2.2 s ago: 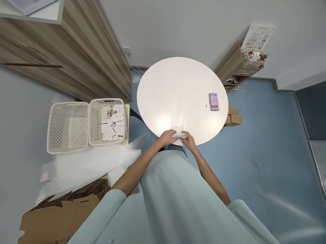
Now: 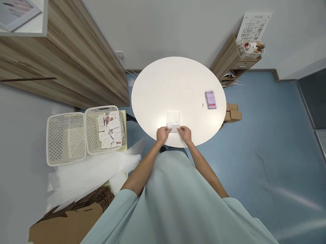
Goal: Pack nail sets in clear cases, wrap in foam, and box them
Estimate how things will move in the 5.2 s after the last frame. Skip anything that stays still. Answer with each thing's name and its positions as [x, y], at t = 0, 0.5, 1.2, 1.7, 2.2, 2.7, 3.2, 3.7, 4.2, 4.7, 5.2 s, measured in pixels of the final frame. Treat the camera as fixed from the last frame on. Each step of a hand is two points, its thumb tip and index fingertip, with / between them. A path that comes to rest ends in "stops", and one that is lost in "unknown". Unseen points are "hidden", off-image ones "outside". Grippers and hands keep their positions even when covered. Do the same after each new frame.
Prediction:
white foam-wrapped nail case: [174, 127] [174, 125] [173, 132] [174, 126] [172, 125] [162, 127] [158, 129] stops
left hand: [171, 128]/[169, 133] [171, 128]/[174, 122] [172, 138]/[171, 131] [170, 128]/[168, 132] [169, 127]/[164, 122] [160, 131]/[157, 128] [154, 131]/[153, 129] [156, 132]/[156, 128] [147, 159]/[146, 157] [111, 209]/[110, 204] [100, 228]/[99, 224]
right hand: [178, 128]/[179, 128] [176, 130]/[174, 122] [175, 138]/[175, 132] [177, 127]/[178, 126] [177, 126]/[176, 122] [162, 131]/[166, 129] [159, 135]/[163, 132] [165, 133]/[167, 132] [162, 146]/[162, 145] [136, 176]/[136, 172] [111, 214]/[111, 209]

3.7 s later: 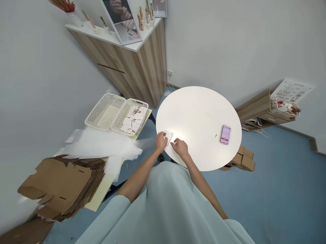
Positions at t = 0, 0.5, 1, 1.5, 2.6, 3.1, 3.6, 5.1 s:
brown cardboard mailer box: [57, 183] [57, 183] [57, 183] [57, 183] [63, 183] [3, 200] [108, 150] [191, 142]
left hand: [165, 137]/[167, 135] [147, 156]/[147, 153] [98, 181]/[100, 176] [79, 194]/[80, 190] [65, 198]/[74, 193] outside [76, 189]/[87, 179] [180, 155]/[184, 148]
right hand: [172, 143]/[174, 142] [164, 152]/[164, 151] [131, 164]/[133, 161] [96, 184]/[99, 180] [85, 198]/[88, 195] [53, 189]/[62, 190] [121, 167]/[131, 167] [206, 144]/[212, 138]

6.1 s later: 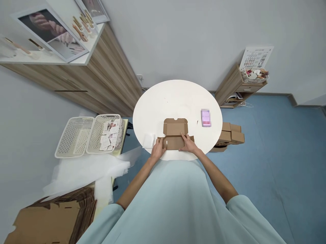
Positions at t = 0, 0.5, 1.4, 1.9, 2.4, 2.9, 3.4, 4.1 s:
left hand: [165, 147]/[164, 137] [159, 145]/[156, 141] [167, 144]/[166, 146] [167, 144]/[166, 147] [167, 144]/[168, 146] [167, 144]/[167, 146] [168, 143]/[168, 146] [149, 141]/[144, 139]
right hand: [178, 151]/[180, 132] [179, 149]/[180, 133] [179, 151]/[180, 133] [193, 139]/[195, 136] [190, 141]/[190, 143] [186, 141]/[187, 144] [187, 141]/[187, 142] [188, 142]/[188, 145]

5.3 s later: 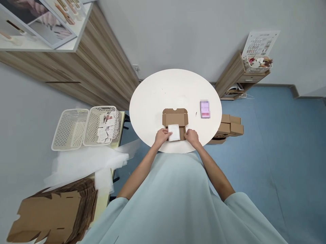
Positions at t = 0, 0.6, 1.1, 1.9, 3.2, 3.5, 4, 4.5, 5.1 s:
brown cardboard mailer box: [175, 123] [175, 124] [173, 124] [174, 124] [177, 128] [176, 130] [176, 130] [177, 130] [177, 137]
left hand: [172, 133]/[168, 132] [173, 134]/[172, 133] [166, 125]/[166, 124] [166, 118]/[161, 112] [168, 138]/[167, 129] [168, 139]/[169, 133] [168, 139]/[169, 135] [168, 139]/[167, 132] [167, 137]/[167, 136]
right hand: [187, 135]/[187, 137] [186, 135]/[186, 136] [184, 133]/[185, 135] [183, 118]/[185, 113] [187, 136]/[188, 126] [186, 139]/[185, 134] [187, 138]/[184, 135] [186, 137]/[185, 133] [188, 135]/[187, 136]

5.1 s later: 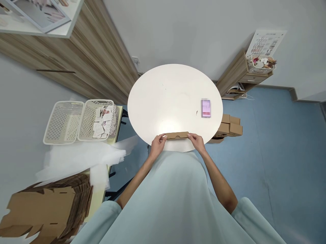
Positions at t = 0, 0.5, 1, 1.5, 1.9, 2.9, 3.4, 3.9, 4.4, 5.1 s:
brown cardboard mailer box: [177, 136] [177, 135] [177, 135] [177, 140] [179, 149] [221, 157] [250, 138] [252, 121] [240, 114] [236, 119]
left hand: [166, 135]/[166, 134] [167, 135]/[167, 133] [167, 135]/[167, 134] [168, 144]/[166, 140] [169, 156]/[168, 153] [213, 162]/[209, 157] [243, 141]/[240, 138] [245, 125]/[243, 122] [235, 118]/[235, 116] [234, 121]/[234, 122]
right hand: [188, 134]/[187, 135] [187, 134]/[186, 131] [187, 133]/[186, 131] [188, 142]/[187, 139] [189, 156]/[188, 153] [233, 168]/[229, 164] [262, 145]/[257, 146] [262, 126]/[259, 128] [247, 117]/[247, 119] [245, 124]/[244, 123]

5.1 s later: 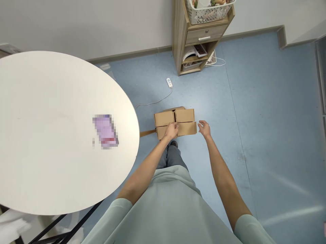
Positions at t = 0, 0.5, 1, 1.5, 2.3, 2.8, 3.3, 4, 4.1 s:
left hand: [179, 126]/[180, 126] [172, 160]/[172, 160] [149, 202]/[146, 205] outside outside outside outside outside outside
right hand: [198, 124]/[198, 121] [197, 146]/[196, 141] [171, 185]/[172, 172] outside outside outside outside outside outside

